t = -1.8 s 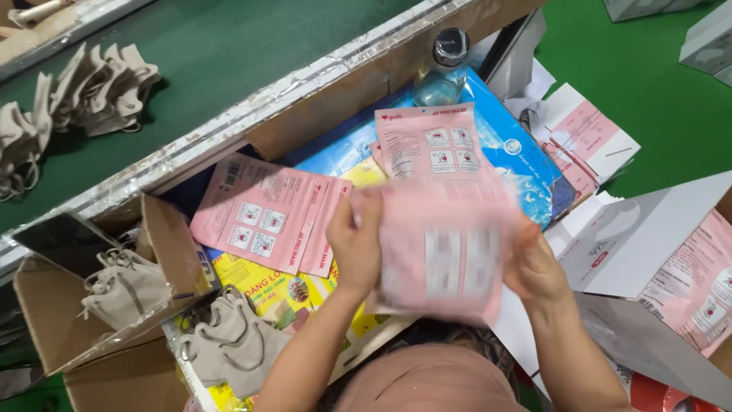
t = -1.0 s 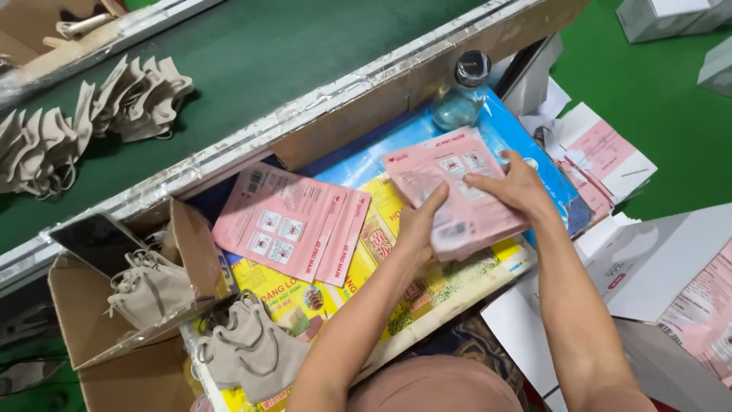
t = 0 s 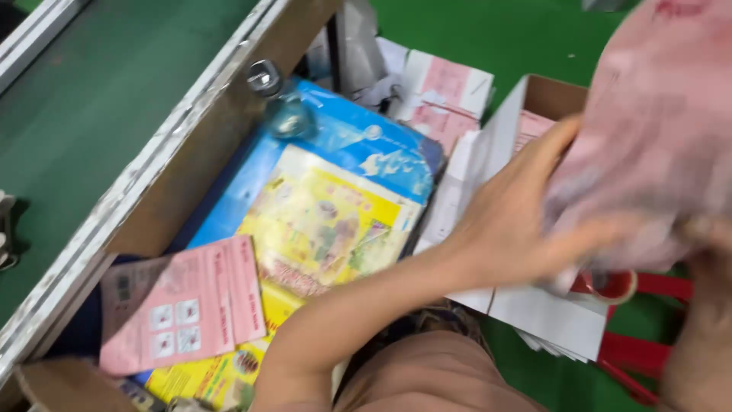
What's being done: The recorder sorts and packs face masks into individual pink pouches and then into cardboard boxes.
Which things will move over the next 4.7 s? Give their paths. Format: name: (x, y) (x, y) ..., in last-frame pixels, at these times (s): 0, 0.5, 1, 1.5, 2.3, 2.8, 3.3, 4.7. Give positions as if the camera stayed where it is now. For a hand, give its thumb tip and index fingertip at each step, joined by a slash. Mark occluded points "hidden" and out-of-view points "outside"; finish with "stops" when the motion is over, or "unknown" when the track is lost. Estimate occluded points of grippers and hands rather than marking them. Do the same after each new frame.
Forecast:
stack of filled pink pouches: (652, 137) (582, 192) (564, 172) hidden hidden hidden hidden hidden
bundle of grey face masks: (5, 229) (5, 229) (5, 229) (5, 229) (242, 264) (404, 227) (279, 309) (310, 338)
left hand: (601, 244)/(554, 132) (548, 202)/(509, 180) (486, 279)/(488, 236) (83, 211)/outside (298, 285)/(284, 225) (214, 328)/(292, 275) (339, 317)/(267, 272) (341, 339)/(319, 294)

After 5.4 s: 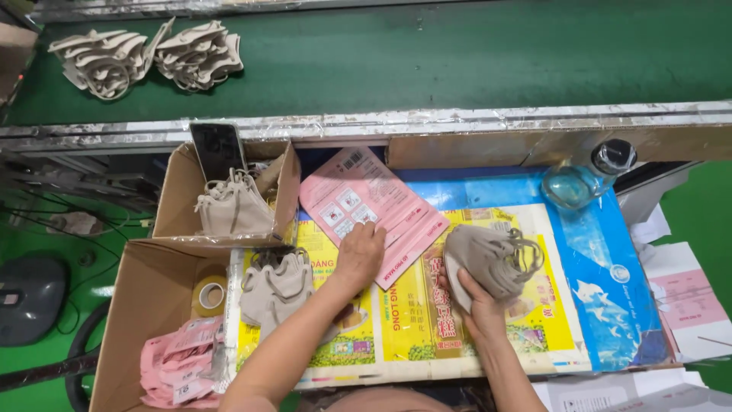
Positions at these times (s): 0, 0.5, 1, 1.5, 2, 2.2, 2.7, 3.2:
bundle of grey face masks: (489, 263) (480, 259) (473, 287) (467, 295) hidden hidden hidden hidden
pink mask pouch: (360, 204) (386, 210) (398, 221) (419, 252) (474, 314) (495, 332) (486, 349) (513, 353)
left hand: (379, 242)/(380, 236) (399, 253)/(398, 251) (421, 271)/(418, 265) (445, 298)/(438, 274) (467, 339)/(457, 273) (478, 357)/(468, 310) (483, 339)/(498, 331) (484, 348)/(487, 333)
right hand: (461, 269)/(453, 259) (447, 274)/(448, 254) (450, 296)/(436, 280) (456, 295)/(460, 277) (474, 334)/(466, 304) (480, 351)/(468, 319) (508, 345)/(511, 328) (513, 359)/(517, 344)

